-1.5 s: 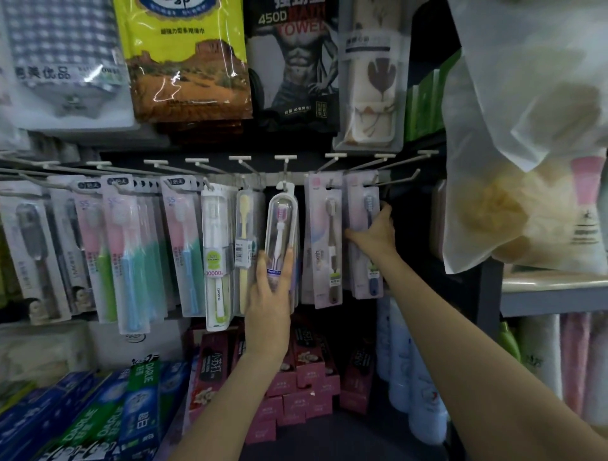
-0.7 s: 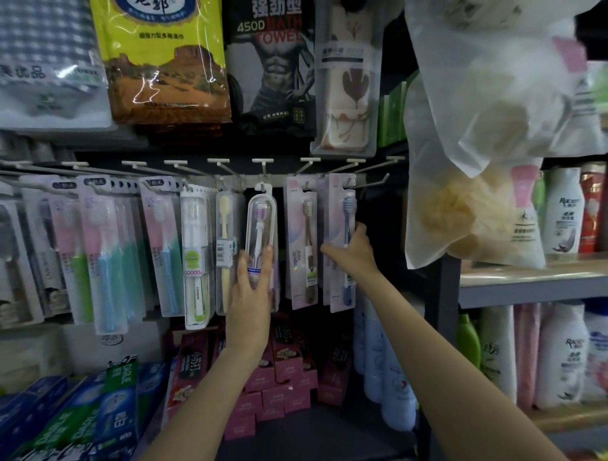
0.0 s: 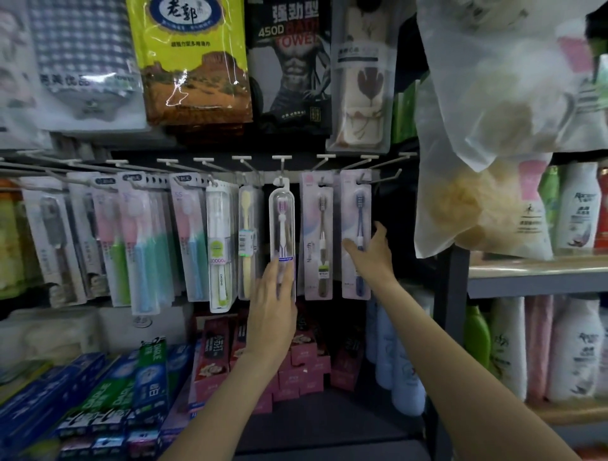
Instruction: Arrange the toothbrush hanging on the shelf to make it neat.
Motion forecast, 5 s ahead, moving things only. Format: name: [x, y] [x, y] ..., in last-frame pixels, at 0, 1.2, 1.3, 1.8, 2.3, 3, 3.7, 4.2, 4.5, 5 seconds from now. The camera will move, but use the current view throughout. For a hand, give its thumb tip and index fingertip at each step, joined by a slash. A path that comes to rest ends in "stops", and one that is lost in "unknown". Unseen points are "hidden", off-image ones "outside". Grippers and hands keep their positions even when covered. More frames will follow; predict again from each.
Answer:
blue toothbrush in pink pack: [356, 234] [345, 231] [342, 228] [334, 213] [336, 213] [341, 218] [352, 232] [355, 233] [356, 230] [353, 234]
left hand: [287, 305]/[287, 262] [358, 254]/[330, 232] [356, 260]/[327, 236] [324, 259]/[307, 226] [325, 258]/[306, 221] [338, 261]/[314, 230] [356, 283]/[326, 256] [326, 268]/[329, 233] [325, 270]/[331, 234] [323, 271]/[322, 240]
right hand: [344, 237]/[377, 219] [325, 305]/[342, 258] [327, 312]/[345, 263] [345, 260]/[365, 245] [344, 254]/[348, 240] [352, 260]/[357, 242] [369, 263]/[371, 252] [332, 229]/[374, 208] [334, 231]/[366, 209] [333, 230]/[348, 225]

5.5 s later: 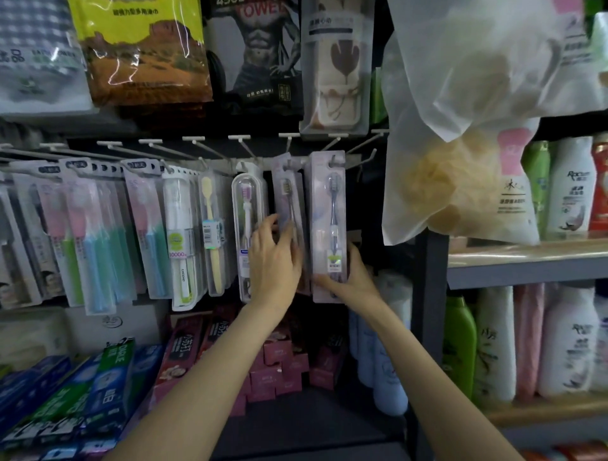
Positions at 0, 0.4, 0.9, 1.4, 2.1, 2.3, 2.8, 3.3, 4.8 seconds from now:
blue toothbrush in pink pack: [329, 226] [318, 211] [316, 211] [316, 211] [313, 204] [312, 200] [316, 204] [315, 205] [314, 199]
gray toothbrush in pink pack: [290, 214] [278, 200] [278, 200] [278, 200] [297, 274] [300, 273] [353, 296] [330, 337] [329, 377]
left hand: [294, 245]/[289, 224] [327, 245]/[296, 213] [317, 246]/[294, 214] [321, 250]/[299, 220] [311, 246]/[290, 223] [309, 245]/[288, 215] [314, 247]/[293, 224] [315, 248]/[292, 223] [302, 244]/[284, 212]
right hand: [315, 279]/[332, 245] [284, 294]/[305, 251] [307, 292]/[309, 257] [307, 277]/[325, 241] [318, 281]/[315, 248] [314, 275]/[307, 246] [336, 273]/[329, 252] [342, 309]/[330, 289] [320, 237]/[331, 229]

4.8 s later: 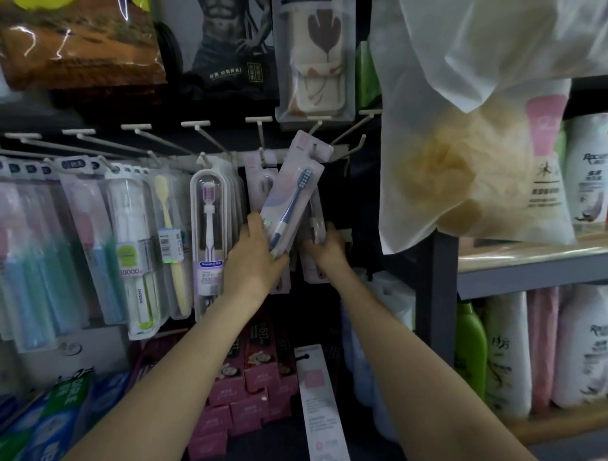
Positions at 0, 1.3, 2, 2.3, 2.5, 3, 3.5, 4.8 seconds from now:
blue toothbrush in pink pack: [293, 198] [306, 217] stops
gray toothbrush in pink pack: [321, 409] [323, 448] [310, 451] [267, 339] [264, 264] [267, 236] [265, 222] [266, 228]
left hand: [283, 250]/[261, 214] [283, 382]/[274, 343] [288, 394]/[284, 364] [244, 291]/[238, 287] [199, 245]/[203, 239] [202, 228]/[211, 214] [239, 243]/[180, 188] [215, 251]/[177, 201]
right hand: [305, 239]/[317, 229] [317, 407]/[326, 366] outside/[299, 443] [250, 353]/[279, 286] [251, 277]/[281, 219] [251, 244]/[289, 201] [245, 227]/[293, 194] [244, 224]/[292, 200]

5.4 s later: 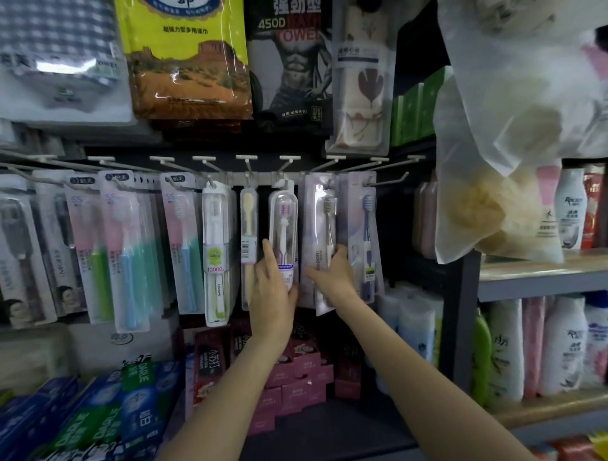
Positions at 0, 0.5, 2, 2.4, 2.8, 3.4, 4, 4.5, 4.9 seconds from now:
gray toothbrush in pink pack: [323, 242] [325, 242] [322, 248] [327, 249] [333, 252] [313, 228] stops
purple toothbrush in clear case: [283, 247] [286, 246] [285, 247] [287, 248] [290, 245] [277, 236] stops
gray toothbrush in pink pack: hidden hidden hidden hidden hidden hidden [325, 239] [329, 252] [336, 253]
left hand: [296, 277]/[260, 235] [305, 276]/[265, 237] [283, 279]/[288, 227] [285, 281]/[290, 226] [313, 262]/[304, 237] [314, 270]/[288, 246] [304, 270]/[278, 235] stops
right hand: [308, 267]/[327, 249] [310, 268]/[331, 252] [314, 255]/[326, 237] [311, 264]/[325, 245] [321, 304]/[338, 260] [327, 283]/[331, 262] [300, 254]/[330, 244] [307, 267]/[326, 256] [319, 269]/[336, 249]

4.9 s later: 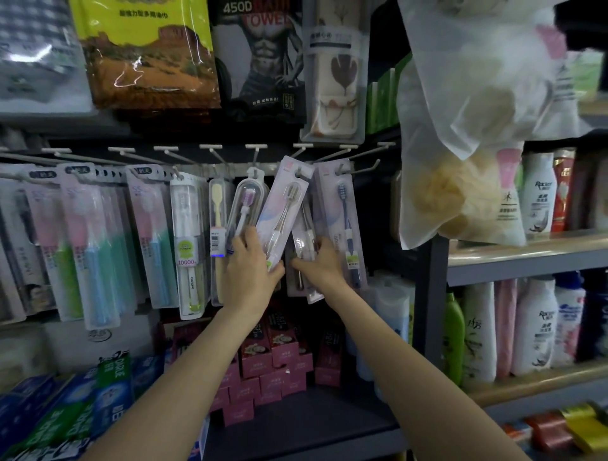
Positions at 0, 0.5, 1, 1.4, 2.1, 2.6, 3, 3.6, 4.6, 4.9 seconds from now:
blue toothbrush in pink pack: [342, 226] [342, 226] [340, 225] [334, 226] [335, 228] [337, 228] [335, 229] [335, 227] [322, 228] [322, 228]
gray toothbrush in pink pack: [283, 217] [285, 219] [303, 227] [298, 220] [295, 220] [298, 224] [299, 229] [294, 233] stops
purple toothbrush in clear case: [244, 223] [248, 231] [258, 244] stops
left hand: [281, 262]/[253, 230] [288, 263]/[259, 231] [317, 263]/[272, 223] [316, 243]/[281, 206] [308, 238]/[271, 203] [318, 245]/[277, 215] [319, 279]/[282, 246] [263, 292]/[254, 264] [106, 279]/[60, 247] [123, 285]/[71, 247]
right hand: [293, 259]/[312, 239] [295, 271]/[316, 247] [332, 230]/[361, 208] [310, 219]/[351, 188] [310, 216]/[351, 186] [315, 236]/[335, 214] [317, 267]/[338, 243] [302, 267]/[321, 234] [179, 261]/[210, 241] [139, 258]/[156, 231]

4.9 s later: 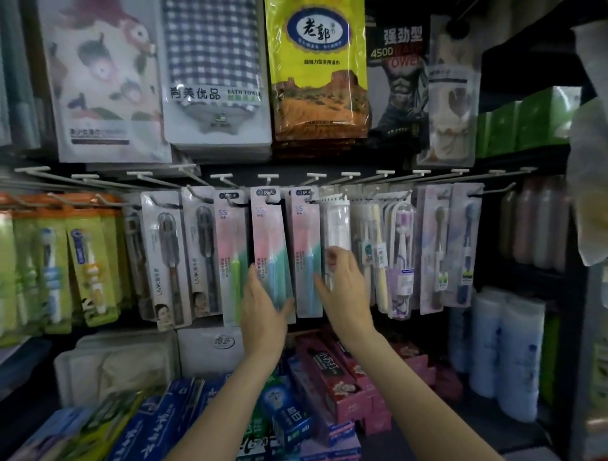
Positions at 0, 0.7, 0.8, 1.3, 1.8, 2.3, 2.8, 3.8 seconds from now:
blue toothbrush in pink-teal pack: [271, 255] [258, 247] [257, 246] [260, 245] [261, 249] [262, 251] [270, 252] [266, 248]
green toothbrush in pink-teal pack: [233, 257] [221, 253] [217, 252] [220, 252] [226, 253] stops
left hand: [293, 295]/[249, 259] [262, 297]/[231, 264] [257, 295]/[228, 264] [264, 296]/[234, 262] [271, 296]/[229, 259] [275, 296]/[235, 265] [288, 273]/[290, 260] [277, 287]/[283, 266]
right hand: [317, 271]/[328, 246] [288, 248]/[326, 228] [286, 246]/[324, 227] [284, 246]/[314, 238] [294, 282]/[324, 257] [297, 295]/[332, 263] [297, 306]/[325, 276] [286, 272]/[327, 255]

